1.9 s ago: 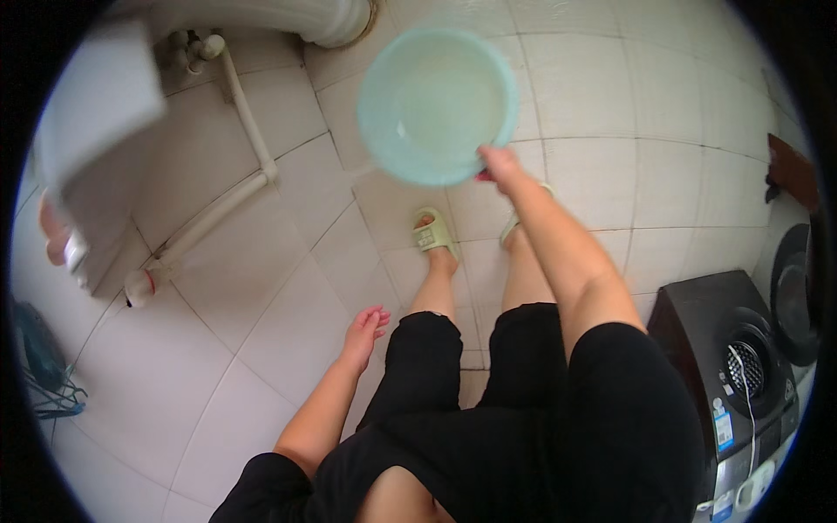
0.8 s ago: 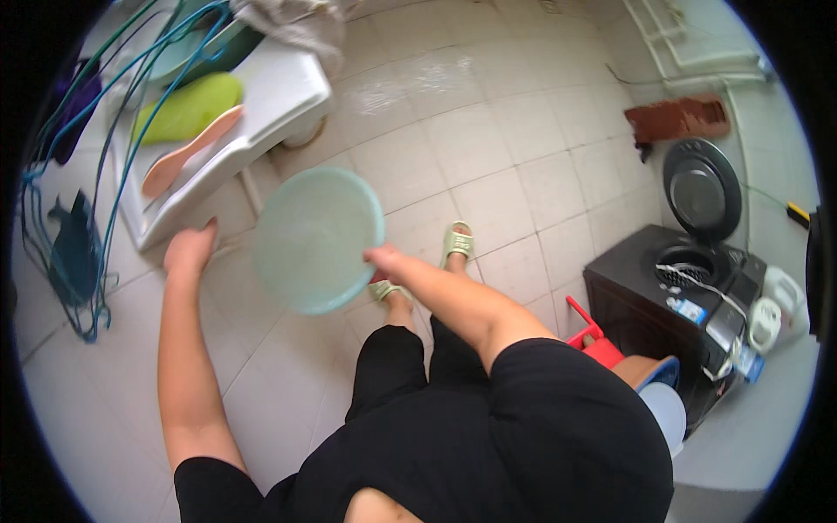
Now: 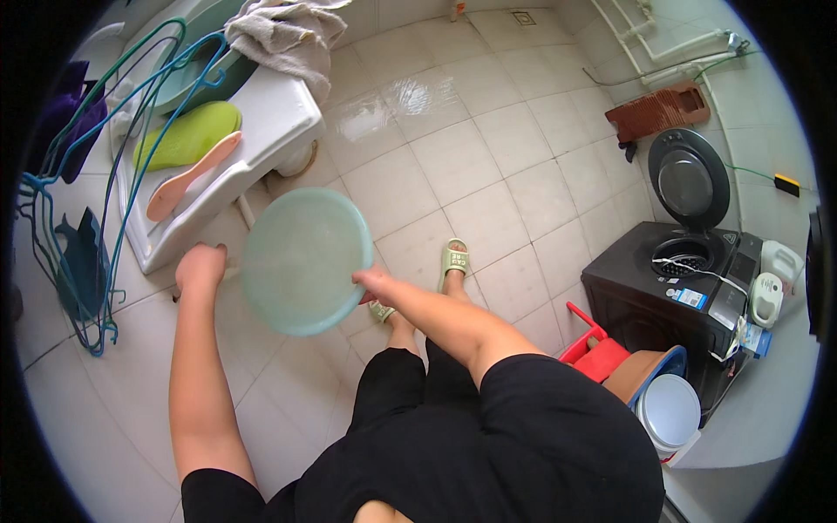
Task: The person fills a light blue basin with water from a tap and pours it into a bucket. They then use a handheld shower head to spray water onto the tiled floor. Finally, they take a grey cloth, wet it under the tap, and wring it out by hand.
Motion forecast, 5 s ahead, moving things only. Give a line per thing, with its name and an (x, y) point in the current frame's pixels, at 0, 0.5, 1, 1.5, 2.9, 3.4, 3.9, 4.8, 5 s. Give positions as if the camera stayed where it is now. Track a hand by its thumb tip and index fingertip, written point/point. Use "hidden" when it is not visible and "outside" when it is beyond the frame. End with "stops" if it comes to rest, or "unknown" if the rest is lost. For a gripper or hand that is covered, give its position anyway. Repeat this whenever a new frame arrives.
light blue plastic basin: (307, 261) (317, 260) (319, 258) (316, 260) (327, 282) (338, 270) (339, 256) (518, 267) (572, 240)
left hand: (221, 248)/(207, 256) (222, 244)/(211, 251) (223, 242)/(212, 251) (223, 239)/(210, 250) (358, 270)/(358, 273) (327, 295)/(320, 282) (294, 305)/(286, 291) (525, 240)/(511, 227) (524, 280)/(515, 273)
right hand: (353, 277)/(352, 267) (363, 274)/(363, 270) (366, 273)/(365, 265) (370, 270)/(370, 260) (380, 285)/(376, 274) (393, 280)/(388, 273) (393, 271)/(390, 266) (536, 284)/(528, 286) (584, 262)/(577, 264)

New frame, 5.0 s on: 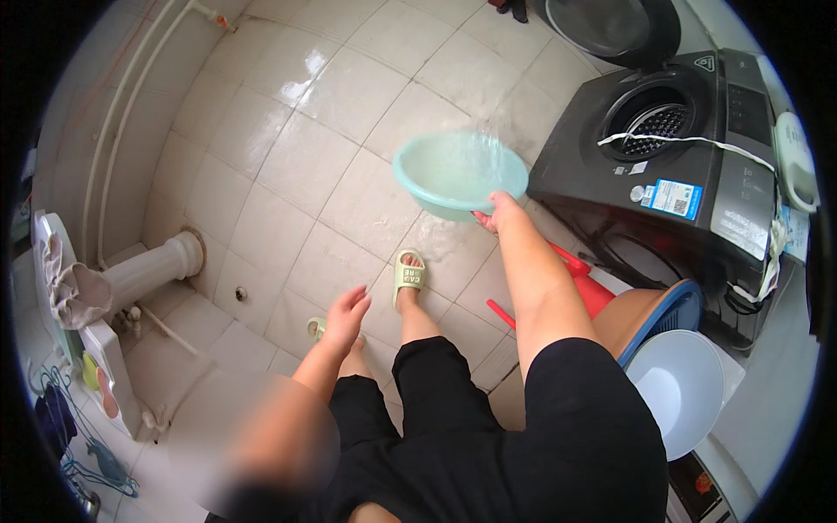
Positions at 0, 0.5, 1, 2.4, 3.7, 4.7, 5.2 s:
light blue plastic basin: (460, 175) (458, 198) (287, 314) (216, 356) (212, 360) (217, 354) (208, 369)
left hand: (367, 299)/(364, 288) (340, 354)/(340, 348) (283, 378)/(294, 374) (240, 394)/(240, 388) (232, 409)/(235, 401) (190, 373)/(193, 370) (210, 402)/(198, 402)
right hand: (489, 196)/(487, 198) (488, 254)/(483, 247) (328, 324)/(332, 313) (232, 360)/(245, 346) (227, 380)/(216, 373) (243, 354)/(245, 344) (235, 363)/(234, 352)

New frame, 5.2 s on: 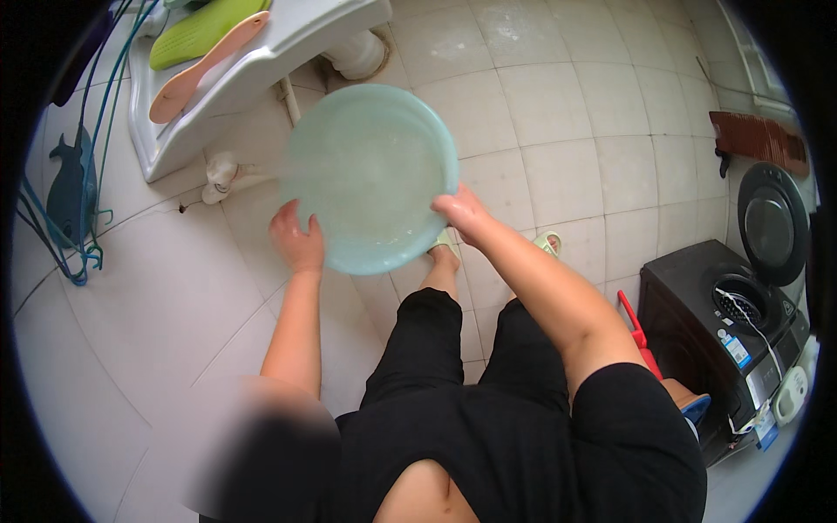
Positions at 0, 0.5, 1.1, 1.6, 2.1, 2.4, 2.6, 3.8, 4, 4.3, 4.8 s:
light blue plastic basin: (370, 179) (415, 175) (604, 270) (421, 174) (419, 212) (366, 186) (372, 185) (365, 162) (369, 175) stops
left hand: (309, 216)/(292, 203) (352, 241)/(355, 239) (555, 304)/(557, 304) (368, 202)/(370, 203) (354, 232)/(359, 233) (337, 215)/(339, 215) (347, 222)/(342, 217) (293, 208)/(299, 202) (285, 164)/(291, 158) (290, 162)/(294, 164) (339, 235)/(332, 231)
right hand: (436, 204)/(429, 190) (500, 204)/(488, 189) (651, 298)/(647, 281) (464, 142)/(478, 148) (464, 181)/(478, 194) (415, 166)/(435, 171) (410, 186)/(421, 204) (420, 191)/(421, 176) (422, 204)/(422, 191) (421, 203)/(420, 193) (422, 199)/(422, 180)

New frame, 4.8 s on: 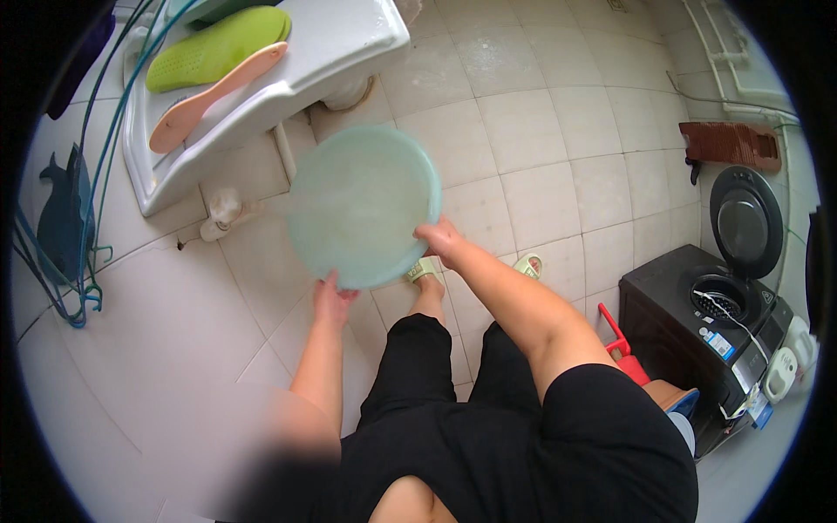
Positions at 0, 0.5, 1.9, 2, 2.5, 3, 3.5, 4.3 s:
light blue plastic basin: (364, 207) (376, 239) (356, 207) (355, 205) (349, 202) (360, 220) (351, 214) (402, 184)
left hand: (334, 269)/(325, 264) (357, 309)/(365, 307) (331, 280)/(333, 280) (331, 282)/(333, 281) (318, 272)/(323, 271) (339, 272)/(340, 271) (333, 280)/(330, 272) (326, 297)/(339, 298)
right hand: (417, 233)/(415, 213) (434, 249)/(429, 242) (406, 218)/(404, 218) (408, 221)/(405, 219) (405, 232)/(403, 228) (419, 233)/(417, 238) (401, 244)/(398, 244) (468, 223)/(466, 215)

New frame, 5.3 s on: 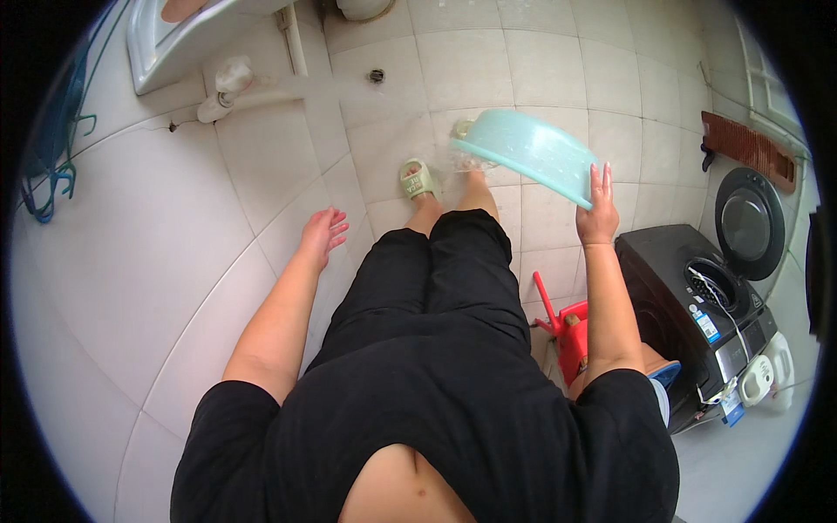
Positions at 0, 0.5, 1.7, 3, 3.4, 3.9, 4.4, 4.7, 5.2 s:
light blue plastic basin: (526, 154) (598, 149) (374, 95) (348, 87) (349, 86) (355, 80) (370, 91) (374, 97) (370, 101)
left hand: (331, 208)/(338, 212) (305, 218)/(313, 220) (337, 206)/(333, 208) (327, 149)/(333, 151) (326, 147)/(331, 147) (334, 142)/(341, 142) (344, 155)/(342, 158) (339, 163)/(338, 160) (329, 175)/(328, 167)
right hand: (588, 196)/(593, 163) (619, 197)/(624, 193) (440, 99)/(442, 89) (567, 296)/(567, 284) (559, 334)/(559, 321) (560, 333)/(561, 319) (557, 310)/(559, 295) (537, 256)/(537, 236) (442, 147)/(440, 150)

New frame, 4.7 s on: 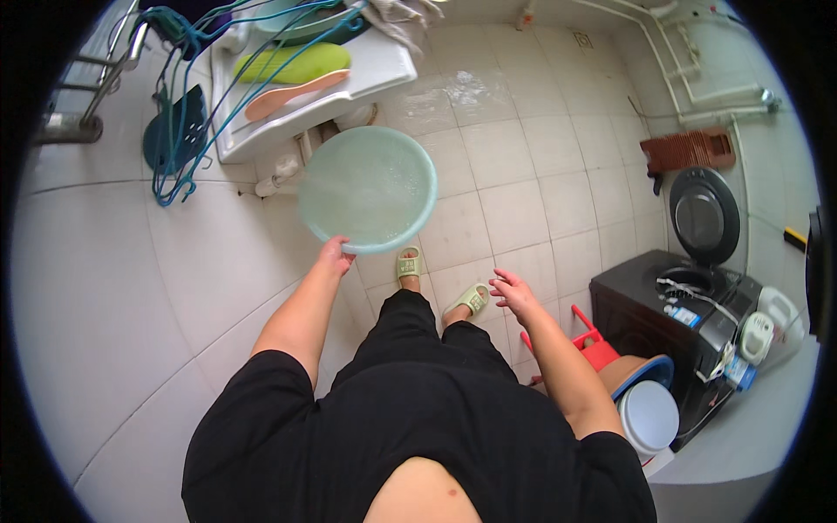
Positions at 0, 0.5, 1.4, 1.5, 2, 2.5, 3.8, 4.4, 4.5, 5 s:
light blue plastic basin: (368, 190) (365, 191) (522, 203) (562, 207) (627, 255) (562, 306) (482, 191) (461, 191) (464, 190) (546, 228)
left hand: (346, 238)/(345, 237) (340, 245)/(338, 242) (474, 227)/(455, 222) (485, 236)/(470, 231) (500, 227)/(492, 224) (425, 263)/(418, 256) (294, 165)/(278, 166) (293, 167)/(282, 174) (291, 176)/(286, 170) (287, 174)/(284, 160)
right hand: (494, 282)/(495, 271) (414, 216)/(415, 222) (535, 237)/(528, 236) (566, 235)/(564, 236) (616, 291)/(614, 290) (570, 331)/(562, 332) (522, 210)/(519, 209) (497, 209)/(498, 207) (498, 210)/(499, 208) (562, 268)/(559, 265)

